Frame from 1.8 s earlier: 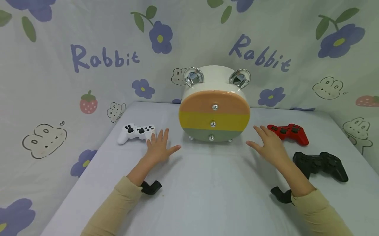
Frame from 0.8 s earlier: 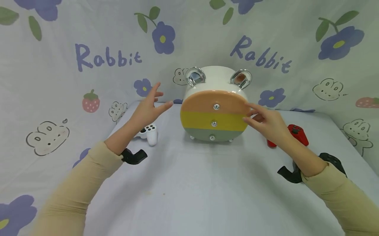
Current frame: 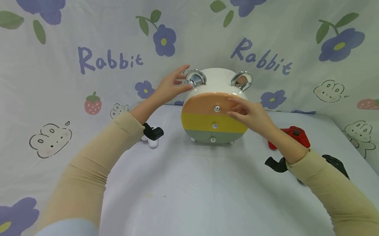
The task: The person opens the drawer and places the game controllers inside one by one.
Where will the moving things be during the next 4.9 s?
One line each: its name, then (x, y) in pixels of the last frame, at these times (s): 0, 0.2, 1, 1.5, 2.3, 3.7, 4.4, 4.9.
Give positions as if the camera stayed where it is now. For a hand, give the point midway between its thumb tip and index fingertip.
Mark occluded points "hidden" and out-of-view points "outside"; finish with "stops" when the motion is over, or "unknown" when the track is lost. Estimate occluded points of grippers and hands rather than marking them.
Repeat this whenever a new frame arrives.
orange drawer: (217, 105) (217, 105) (216, 105) (216, 106) (216, 115) (217, 128) stops
right hand: (222, 107) (217, 107) (206, 111) (205, 113) (205, 125) (208, 153) (207, 152) (215, 150)

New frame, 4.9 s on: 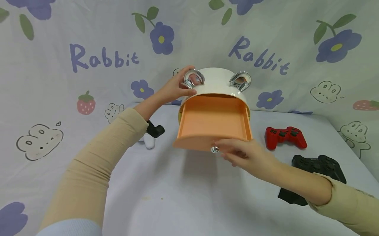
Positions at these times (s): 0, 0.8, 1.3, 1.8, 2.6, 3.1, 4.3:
red game controller: (285, 134) (285, 134) (285, 134) (285, 134) (285, 134) (285, 136) (291, 111)
right hand: (213, 154) (273, 109) (282, 118) (279, 130) (277, 136) (276, 138) (281, 112)

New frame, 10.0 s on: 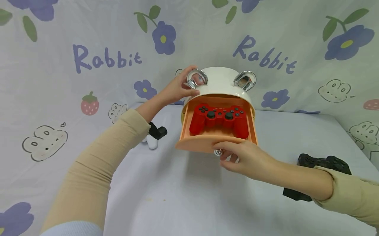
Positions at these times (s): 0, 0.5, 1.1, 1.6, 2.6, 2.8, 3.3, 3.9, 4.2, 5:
orange drawer: (219, 132) (219, 133) (218, 122) (218, 115) (218, 106) stops
right hand: (211, 159) (209, 155) (209, 137) (210, 125) (210, 111) (210, 111) (209, 111) (216, 117) (215, 126) (207, 129)

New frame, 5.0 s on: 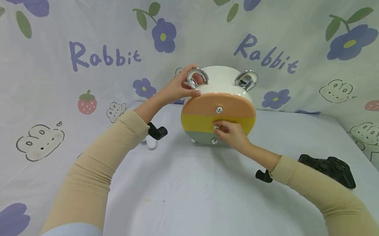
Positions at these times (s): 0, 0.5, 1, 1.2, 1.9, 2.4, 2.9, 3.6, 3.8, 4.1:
yellow drawer: (217, 124) (217, 125) (218, 127) (219, 129) (219, 135) (219, 139) (220, 141) (221, 144) stops
right hand: (207, 129) (208, 130) (208, 134) (208, 137) (209, 151) (209, 159) (209, 163) (211, 167) stops

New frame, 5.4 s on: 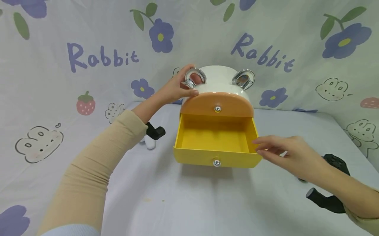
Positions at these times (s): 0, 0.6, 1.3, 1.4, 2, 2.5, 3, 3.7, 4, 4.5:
black game controller: (333, 163) (333, 163) (333, 163) (333, 163) (324, 166) (324, 165) (320, 157) (308, 129) (293, 120) (263, 118)
right hand: (252, 152) (311, 138) (311, 149) (311, 152) (308, 166) (307, 165) (303, 156) (295, 128) (281, 120) (249, 117)

